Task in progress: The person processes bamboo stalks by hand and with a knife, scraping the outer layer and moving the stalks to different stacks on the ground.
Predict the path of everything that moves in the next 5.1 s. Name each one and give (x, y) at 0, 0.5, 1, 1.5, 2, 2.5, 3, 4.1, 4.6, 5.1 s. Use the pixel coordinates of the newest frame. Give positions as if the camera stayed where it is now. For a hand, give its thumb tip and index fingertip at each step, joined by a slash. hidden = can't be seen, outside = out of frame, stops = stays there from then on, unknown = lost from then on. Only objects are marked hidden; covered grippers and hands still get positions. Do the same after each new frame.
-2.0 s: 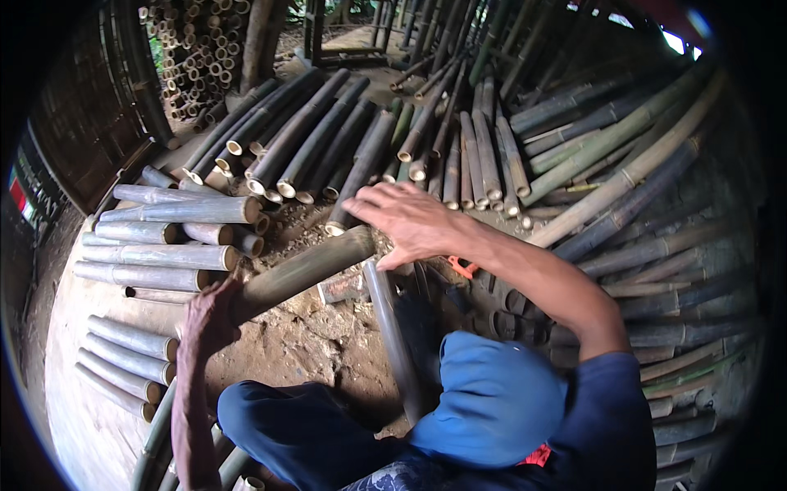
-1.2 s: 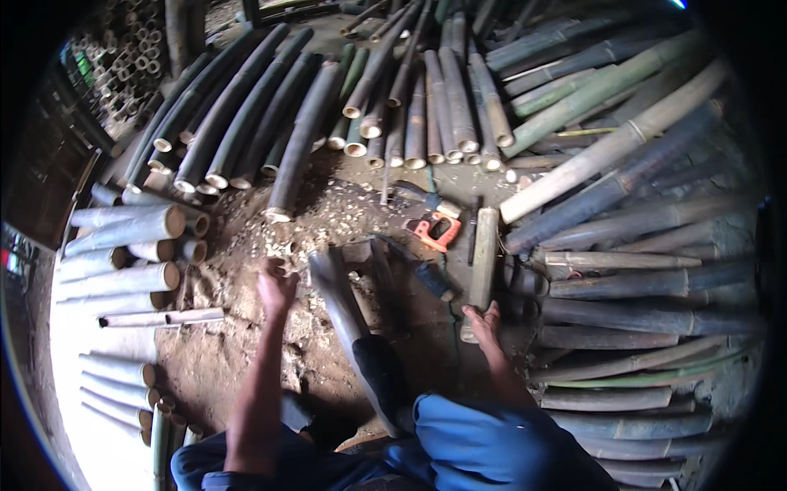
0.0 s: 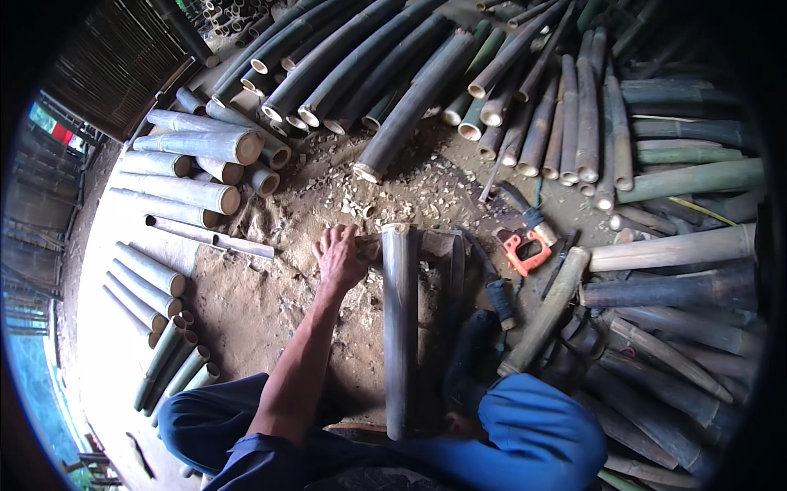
purplish gray bamboo tube: hidden hidden hidden hidden hidden (234, 477) (234, 477) (246, 480) (265, 483) (265, 483)
left hand: (361, 258)/(354, 226) (354, 263)/(358, 231) (422, 297)/(399, 288) (422, 294)/(400, 288) (290, 195)/(279, 181) (193, 377)/(188, 360) outside (249, 475)/outside (242, 461)/(248, 485) (218, 439)/(215, 452)
right hand: (440, 428)/(454, 404) (394, 421)/(407, 390) (460, 426)/(477, 405) (505, 394)/(517, 379) (425, 356)/(432, 345) (465, 365)/(461, 346) (448, 364)/(440, 341) (394, 365)/(395, 348) (392, 362)/(394, 348) (394, 367)/(384, 344)

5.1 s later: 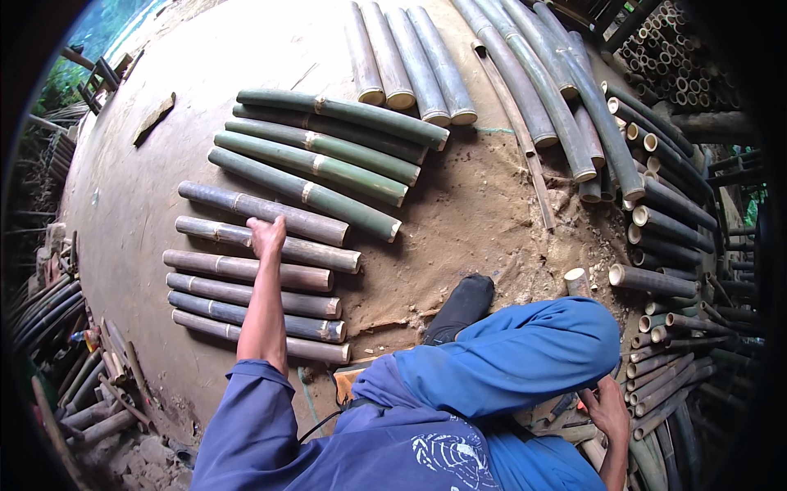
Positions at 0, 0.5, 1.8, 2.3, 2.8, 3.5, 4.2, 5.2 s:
long dark bamboo tube with pale node: (263, 211) (273, 200) (637, 154) (660, 294) (639, 300) (636, 285) (653, 417) (657, 408)
knife with dark handle: (575, 369) (575, 369) (575, 369) (575, 369) (575, 369) (567, 372) (608, 361) hidden
left hand: (280, 220)/(255, 221) (279, 197)/(286, 192) (641, 145)/(633, 148) (641, 310)/(644, 291) (625, 319)/(622, 302) (630, 308)/(621, 275) (651, 433)/(672, 416) (662, 416)/(677, 404)
right hand: (584, 394)/(587, 378) (583, 399)/(587, 383) outside (670, 454)/(673, 443) (534, 378)/(542, 387) (554, 371)/(553, 367) (581, 374)/(582, 371) (593, 370)/(595, 367)

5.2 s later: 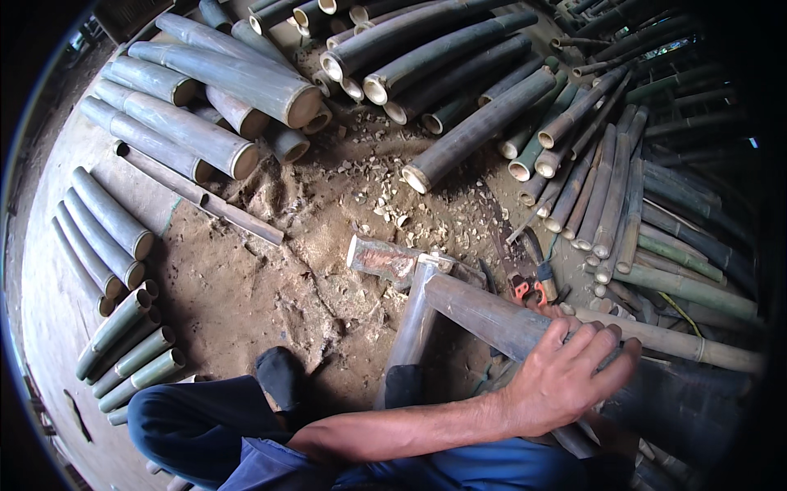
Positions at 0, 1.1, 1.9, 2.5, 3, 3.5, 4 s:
short pale battered bamboo club: (532, 358) (532, 358) (529, 355) (542, 341) (540, 328) (540, 324) (502, 309)
long dark bamboo tube with pale node: (590, 362) (215, 269) stops
knife with dark handle: hidden (489, 327) (419, 242) (414, 250) (412, 252) stops
left hand: (603, 380)/(627, 346) (259, 217)/(228, 194) (397, 243)/(375, 240) (400, 246)/(368, 238) (399, 251)/(367, 241) (399, 253)/(368, 240) (404, 252)/(375, 233)
right hand: (487, 302)/(488, 291) (473, 324)/(469, 315) (513, 358)/(536, 361) (536, 352)/(524, 344) (527, 356)/(529, 322) (528, 362)/(536, 311) (493, 330)/(513, 281)

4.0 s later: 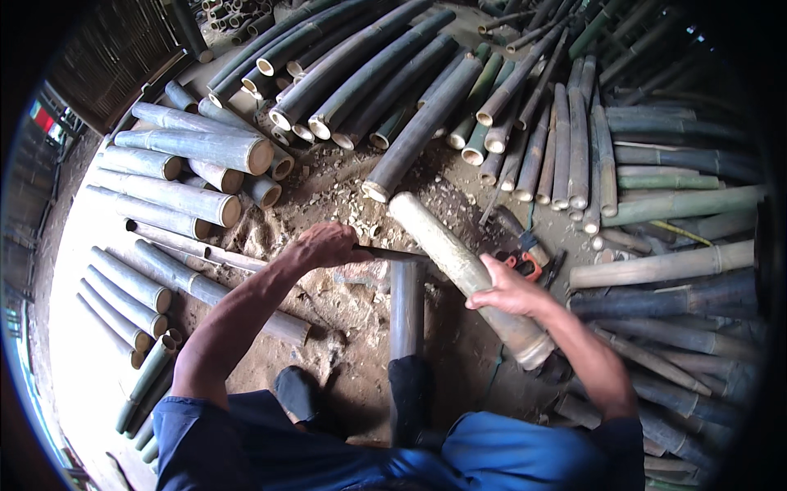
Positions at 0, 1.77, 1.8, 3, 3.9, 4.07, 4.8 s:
short pale battered bamboo club: (469, 277) (477, 265) (486, 265) (501, 292) (454, 363) (450, 314) (432, 373)
knife with dark handle: (371, 253) (358, 260) (361, 260) (357, 309) (363, 303) (357, 304) (356, 300)
left hand: (373, 255)/(347, 248) (355, 274)/(336, 276) (353, 276)/(336, 278) (344, 319)/(335, 303) (340, 301)/(338, 299) (334, 302)/(333, 298) (331, 300)/(331, 298)
right hand: (471, 302)/(483, 254) (494, 304)/(479, 281) (504, 301)/(485, 284) (494, 318)/(498, 295) (468, 335)/(459, 323) (477, 317)/(463, 296) (465, 350)/(444, 336)

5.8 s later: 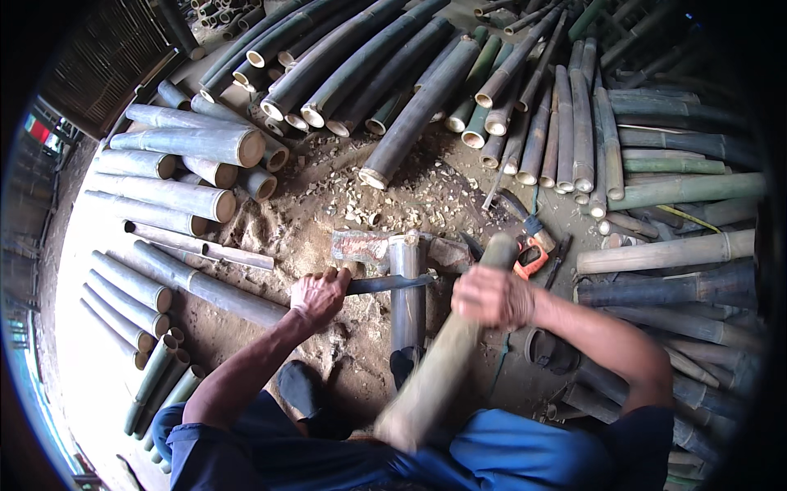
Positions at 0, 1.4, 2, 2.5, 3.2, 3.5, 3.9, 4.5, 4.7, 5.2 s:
short pale battered bamboo club: (450, 346) (468, 280) (489, 257) (482, 229) (479, 271) (499, 175) (512, 159) (492, 225) (486, 241) (438, 286)
knife with dark handle: (364, 286) (368, 261) (373, 238) (362, 239) (368, 242) (364, 245) (360, 246) (375, 303) (363, 289) (361, 288)
left hand: (340, 283)/(339, 280) (365, 277)/(352, 270) (369, 243)/(344, 245) (357, 250)/(338, 246) (367, 253)/(343, 249) (363, 252)/(337, 251) (361, 255)/(333, 256) (364, 303)/(356, 286) (350, 303)/(341, 284) (336, 302)/(328, 291)
right hand: (466, 314)/(459, 301) (484, 336)/(495, 283) (492, 307)/(496, 255) (484, 293)/(501, 229) (468, 286)/(487, 242) (478, 234)/(498, 191) (504, 199)/(511, 158) (489, 268)/(498, 219) (484, 283)/(495, 234) (469, 315)/(459, 263)

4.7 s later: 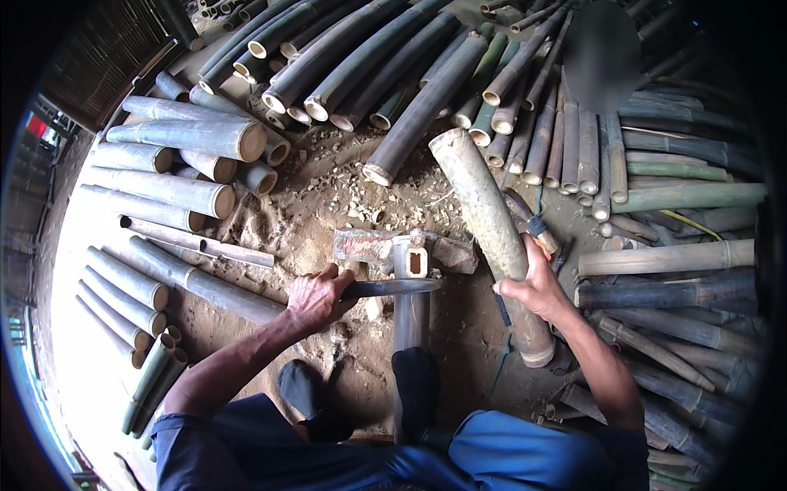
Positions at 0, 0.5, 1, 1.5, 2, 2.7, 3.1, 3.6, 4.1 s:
short pale battered bamboo club: (498, 243) (448, 288) (455, 293) (439, 327) (459, 276) (492, 222) (496, 253) (492, 230) (474, 232)
knife with dark handle: (370, 288) (368, 287) (366, 286) (363, 284) (362, 278) (358, 229) (374, 247) (373, 247) (380, 247)
left hand: (356, 302)/(347, 283) (342, 300)/(334, 290) (342, 286)/(338, 286) (336, 285)/(336, 281) (338, 281)/(339, 274) (356, 252)/(354, 246) (371, 256)/(354, 253) stops
right hand: (495, 286)/(506, 236) (478, 318)/(471, 265) (485, 285)/(459, 260) (479, 321)/(447, 293) (483, 277)/(465, 253) (499, 264)/(521, 210) (492, 286)/(513, 230) (491, 266)/(514, 194) (471, 282)/(493, 221)

